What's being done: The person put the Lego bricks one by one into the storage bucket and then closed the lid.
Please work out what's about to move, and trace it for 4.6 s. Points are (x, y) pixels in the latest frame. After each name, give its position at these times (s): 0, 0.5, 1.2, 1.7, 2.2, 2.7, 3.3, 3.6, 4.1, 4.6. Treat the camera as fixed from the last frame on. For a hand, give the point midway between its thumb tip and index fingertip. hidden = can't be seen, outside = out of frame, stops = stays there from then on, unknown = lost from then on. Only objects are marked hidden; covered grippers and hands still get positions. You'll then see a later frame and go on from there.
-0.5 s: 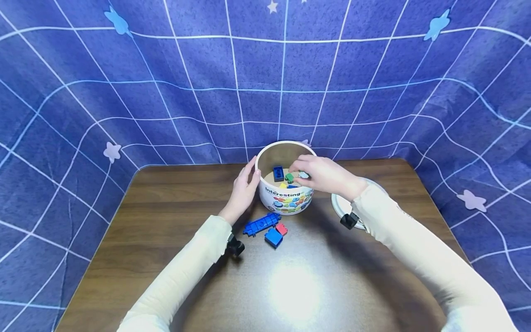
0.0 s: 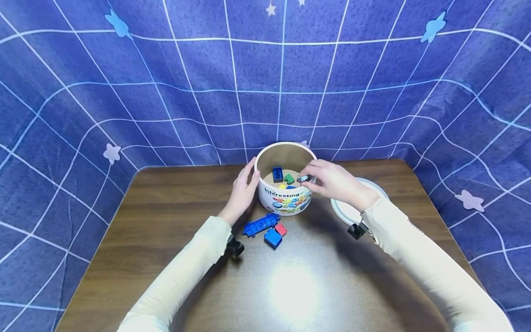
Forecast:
long blue Lego base: (261, 224) (261, 224) (261, 224) (261, 224) (261, 224) (262, 224) (261, 223) (256, 224) (248, 211) (249, 194)
left hand: (252, 164) (251, 165) (251, 165) (246, 183) (251, 217) (254, 226) (252, 227) (248, 226) (240, 214) (242, 197)
right hand: (295, 182) (307, 174) (306, 167) stops

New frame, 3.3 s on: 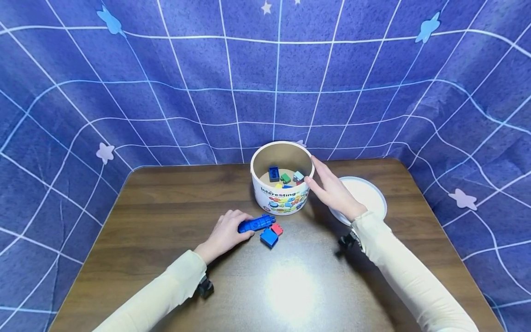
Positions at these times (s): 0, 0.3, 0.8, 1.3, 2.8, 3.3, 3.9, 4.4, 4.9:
long blue Lego base: (257, 223) (252, 224) (244, 211) (245, 193) (278, 182) stops
left hand: (248, 226) (244, 226) (236, 213) (238, 197) (274, 157) (268, 162) (264, 185) (266, 218) (265, 233)

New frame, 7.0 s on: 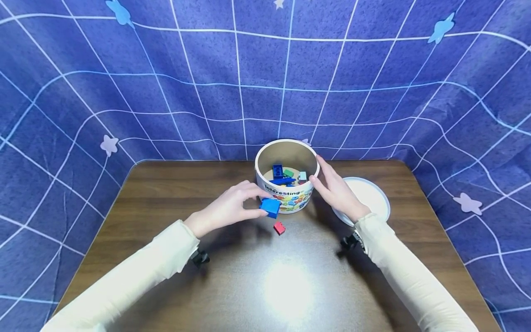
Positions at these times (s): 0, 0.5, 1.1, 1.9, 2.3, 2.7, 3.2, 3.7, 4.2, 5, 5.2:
blue square brick: (270, 207) (276, 188) (279, 162) (275, 173) stops
left hand: (264, 208) (268, 188) (272, 161) (275, 158) (269, 161) (268, 174) (268, 201) (270, 225) (274, 229) stops

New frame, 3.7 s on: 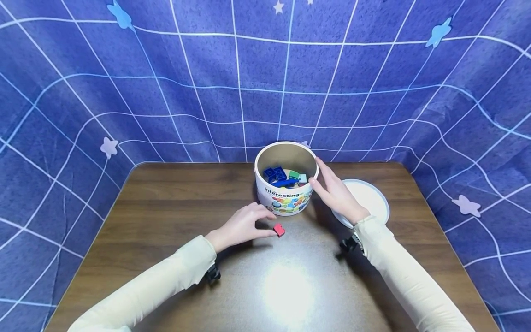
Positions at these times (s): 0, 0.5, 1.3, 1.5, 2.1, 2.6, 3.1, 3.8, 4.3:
small red brick: (279, 230) (279, 230) (279, 229) (278, 228) (278, 221) (278, 206) (278, 181) (283, 153) (291, 178)
left hand: (270, 227) (273, 231) (274, 231) (274, 231) (274, 224) (274, 208) (274, 183) (279, 156) (278, 157)

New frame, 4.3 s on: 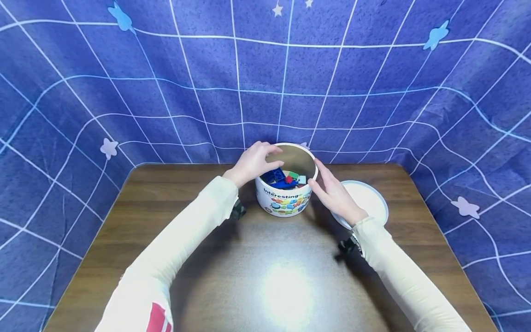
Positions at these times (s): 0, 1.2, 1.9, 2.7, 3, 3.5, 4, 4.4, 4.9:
left hand: (277, 159) (270, 174) (307, 196) (322, 214) (323, 214) (324, 209) (325, 208) (325, 212) (328, 213)
right hand: (307, 169) (316, 172) (345, 184) (375, 197) (378, 198) (378, 202) (379, 203) (381, 204) (384, 203)

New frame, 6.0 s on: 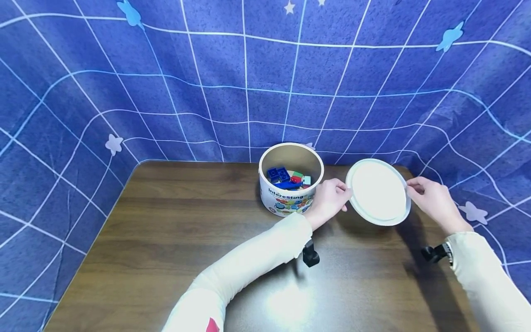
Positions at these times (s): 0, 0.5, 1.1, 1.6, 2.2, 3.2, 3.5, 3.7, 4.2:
round white bucket lid: (378, 192) (375, 181) (365, 162) (344, 147) (318, 131) (296, 132) (295, 138) (294, 145) (292, 159)
left hand: (344, 190) (340, 178) (324, 159) (302, 144) (278, 128) (258, 130) (258, 137) (257, 142) (255, 156)
right hand: (401, 185) (402, 174) (395, 157) (376, 143) (349, 129) (326, 136) (324, 141) (323, 146) (318, 161)

